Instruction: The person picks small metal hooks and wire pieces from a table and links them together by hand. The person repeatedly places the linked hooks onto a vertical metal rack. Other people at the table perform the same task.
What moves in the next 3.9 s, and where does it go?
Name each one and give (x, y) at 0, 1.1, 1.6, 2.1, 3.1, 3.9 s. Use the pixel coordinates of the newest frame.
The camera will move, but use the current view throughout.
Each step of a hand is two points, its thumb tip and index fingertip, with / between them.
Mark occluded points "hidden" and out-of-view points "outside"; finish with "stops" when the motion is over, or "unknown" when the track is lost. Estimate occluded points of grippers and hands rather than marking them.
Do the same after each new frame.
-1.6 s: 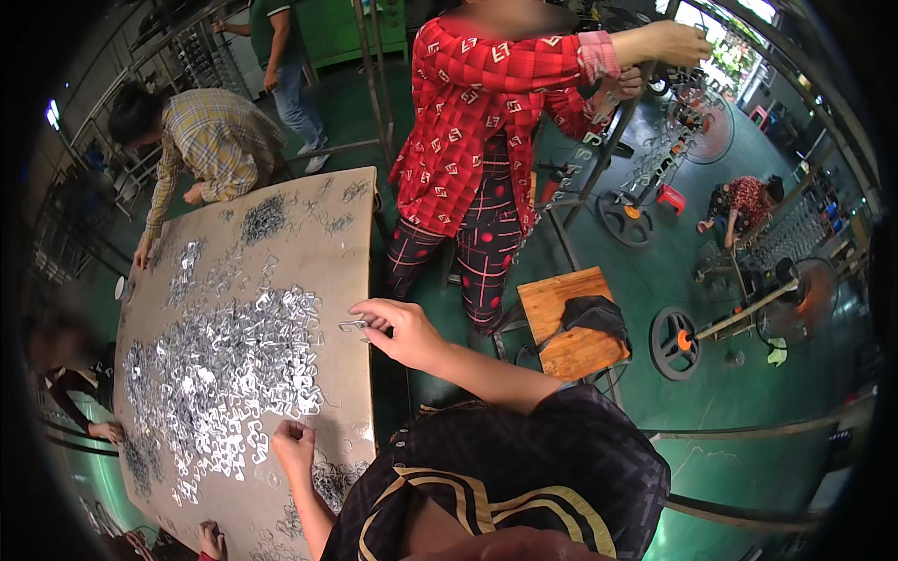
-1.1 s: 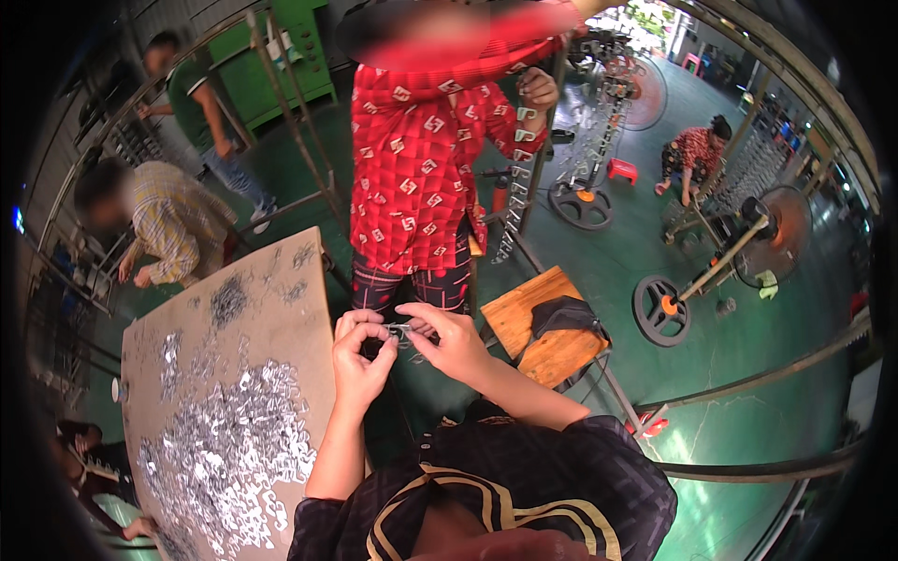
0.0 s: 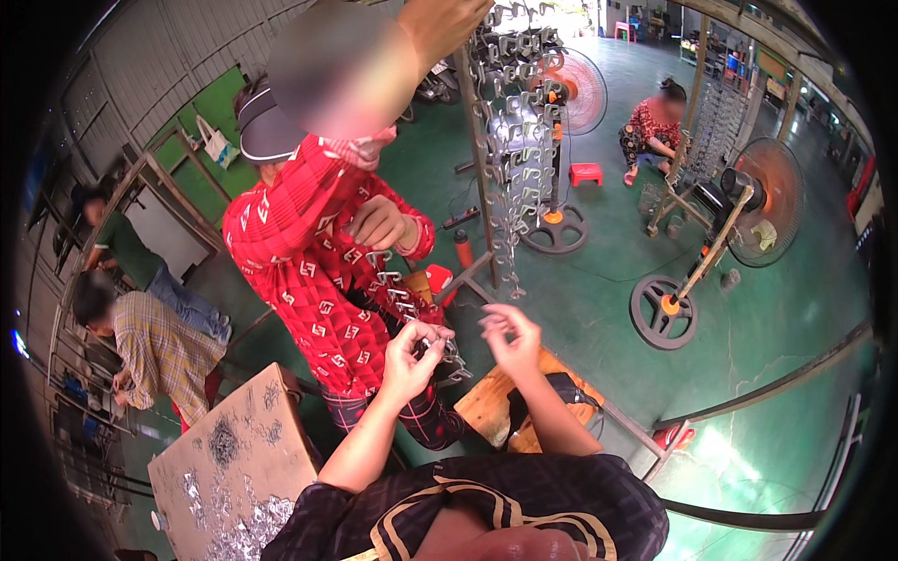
silver metal hook: (424, 345) (420, 359) (436, 357) (444, 345) (505, 322) (523, 281)
left hand: (441, 343)/(434, 344) (434, 358)/(429, 356) (449, 354)/(444, 352) (459, 344)/(453, 343) (506, 319)/(500, 316) (528, 279)/(523, 277)
right hand: (489, 325)/(488, 305) (529, 239)/(518, 215) (537, 202)/(524, 176) (530, 135)/(516, 107) (536, 253)/(546, 247) (530, 260)/(534, 261)

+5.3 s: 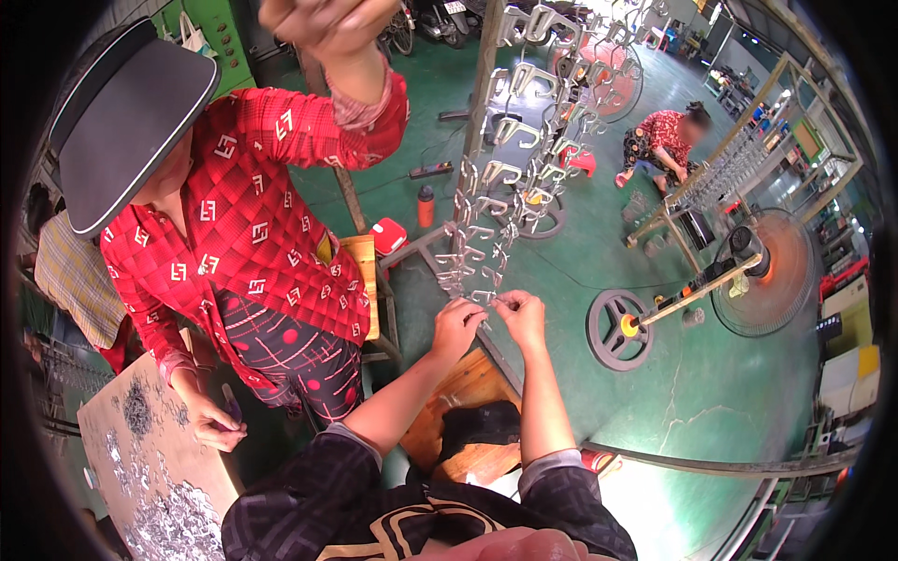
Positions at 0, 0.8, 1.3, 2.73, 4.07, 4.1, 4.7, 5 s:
silver metal hook: (483, 311) (473, 300) (503, 293) (479, 300) (515, 279) (514, 279) (511, 295) hidden
hanging chain of linked metal hooks: (540, 175) (543, 155) (556, 161) (549, 135) (561, 148) (561, 147) (551, 154) (551, 154)
left hand: (485, 316)/(480, 311) (484, 299)/(480, 296) (501, 290)/(498, 288) (475, 299)/(471, 295) (511, 274)/(510, 276) (511, 274)/(510, 276) (508, 290)/(507, 283) (471, 330)/(471, 314)
right hand: (495, 303)/(500, 300) (499, 253)/(505, 243) (512, 280)/(513, 266) (506, 242)/(510, 230) (534, 264)/(530, 256) (533, 264)/(529, 255) (536, 288)/(533, 279) (519, 319)/(520, 313)

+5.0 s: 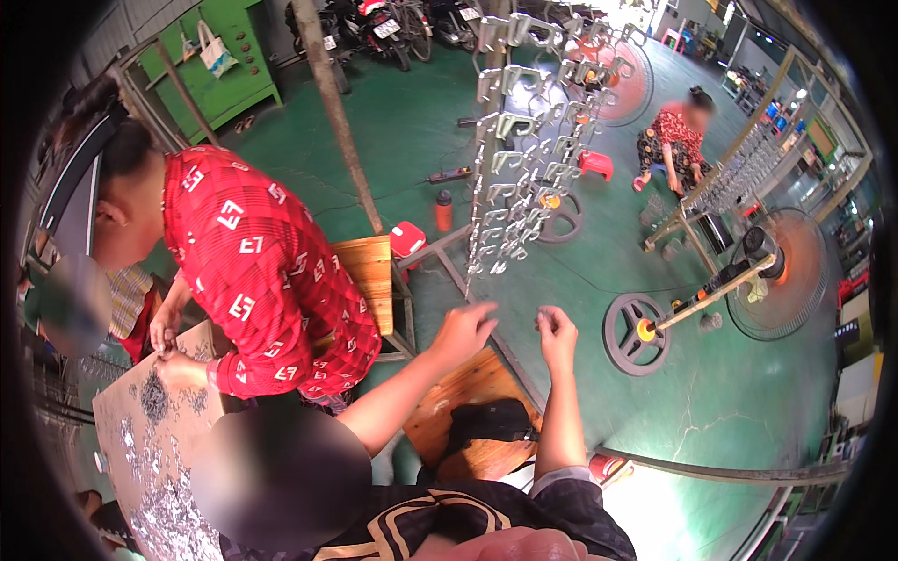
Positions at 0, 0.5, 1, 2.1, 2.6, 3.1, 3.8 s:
silver metal hook: hidden hidden hidden hidden (250, 489) (242, 514) (289, 455)
left hand: (492, 323)/(493, 308) (359, 469)/(358, 459) (292, 529)/(290, 526) outside outside (243, 533)/(246, 534) (282, 462)/(282, 461)
right hand: (538, 315)/(539, 309) (385, 379)/(382, 373) (294, 469)/(291, 466) (250, 491)/(241, 478) (256, 490)/(247, 486) (248, 517)/(227, 507) (295, 467)/(282, 441)

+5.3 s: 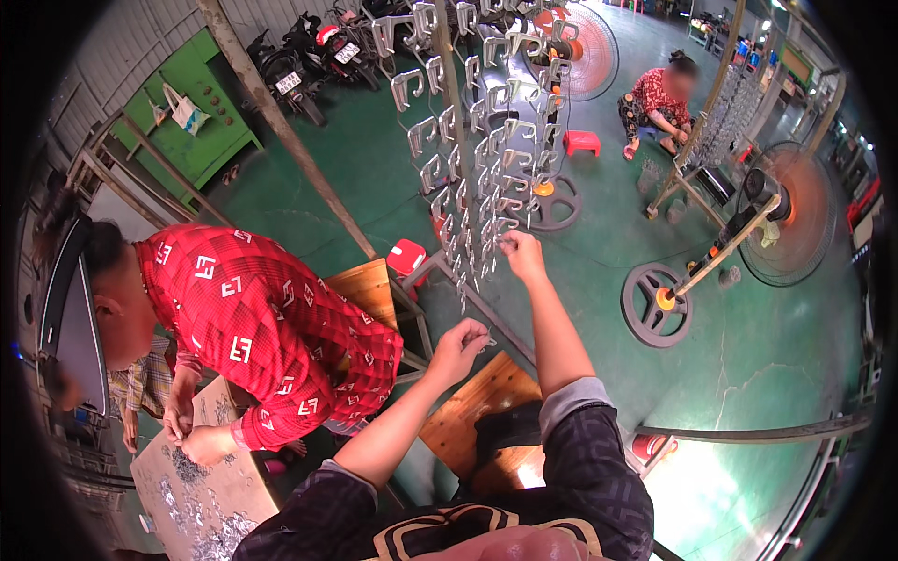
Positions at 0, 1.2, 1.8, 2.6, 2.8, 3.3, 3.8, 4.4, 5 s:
silver metal hook: (485, 341) (532, 301) (530, 274) hidden hidden hidden hidden hidden hidden
hanging chain of linked metal hooks: (516, 140) (531, 152) (527, 146) hidden hidden hidden hidden hidden hidden
left hand: (485, 339)/(484, 337) (530, 294)/(527, 291) (523, 278)/(521, 269) (386, 503)/(386, 500) (365, 531)/(363, 531) outside outside outside outside
right hand: (502, 245)/(504, 236) (539, 278)/(530, 273) (539, 273)/(532, 257) (400, 399)/(388, 399) (324, 486)/(316, 491) (324, 558)/(323, 560) outside stops

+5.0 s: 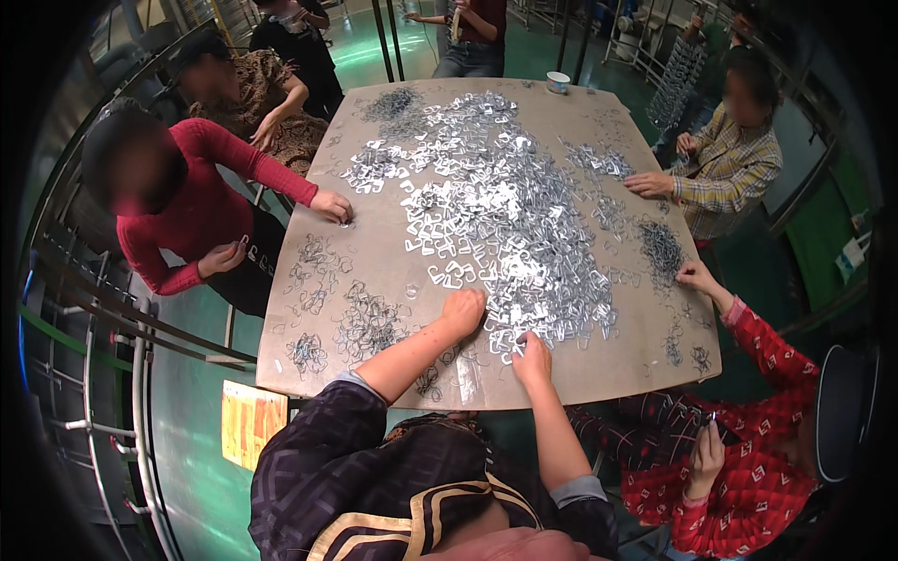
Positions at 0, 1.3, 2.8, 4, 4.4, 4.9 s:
silver metal hook: (518, 346) (507, 349) (525, 341) (555, 352) (551, 366) (555, 371)
left hand: (474, 307)/(472, 304) (502, 337)/(498, 336) (524, 352)/(519, 348) (474, 368)/(471, 363) (480, 364)/(478, 357) (504, 357)/(505, 353)
right hand: (514, 352)/(520, 340) (519, 351)/(516, 348) (533, 342)/(536, 339) (559, 363)/(563, 360) (558, 375)/(562, 372) (562, 382)/(567, 378)

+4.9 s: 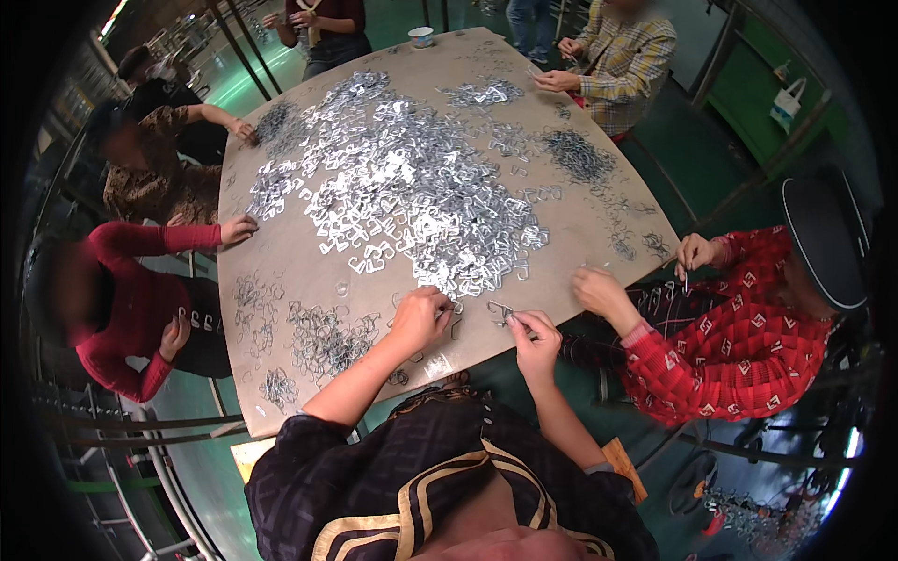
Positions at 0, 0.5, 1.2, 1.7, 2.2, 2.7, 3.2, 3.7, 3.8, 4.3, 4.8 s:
silver metal hook: (500, 311) (581, 333) (695, 488) (700, 512) (707, 522) (716, 521) hidden hidden hidden hidden hidden
left hand: (448, 316)/(447, 312) (575, 340)/(577, 332) (698, 479)/(702, 480) (703, 511)/(705, 509) (707, 521)/(708, 519) (707, 521)/(713, 519) (650, 471)/(654, 471) (550, 395)/(552, 391) (527, 383)/(528, 380) (428, 314)/(422, 305) (429, 314)/(424, 314)
right hand: (511, 319)/(515, 314) (583, 346)/(588, 341) (694, 507)/(697, 508) (728, 518)/(723, 525) (711, 529)/(710, 529) (707, 534)/(707, 534) (690, 507)/(690, 508) (615, 402)/(615, 399) (589, 385)/(590, 381) (490, 328)/(490, 316) (454, 312)/(451, 292)

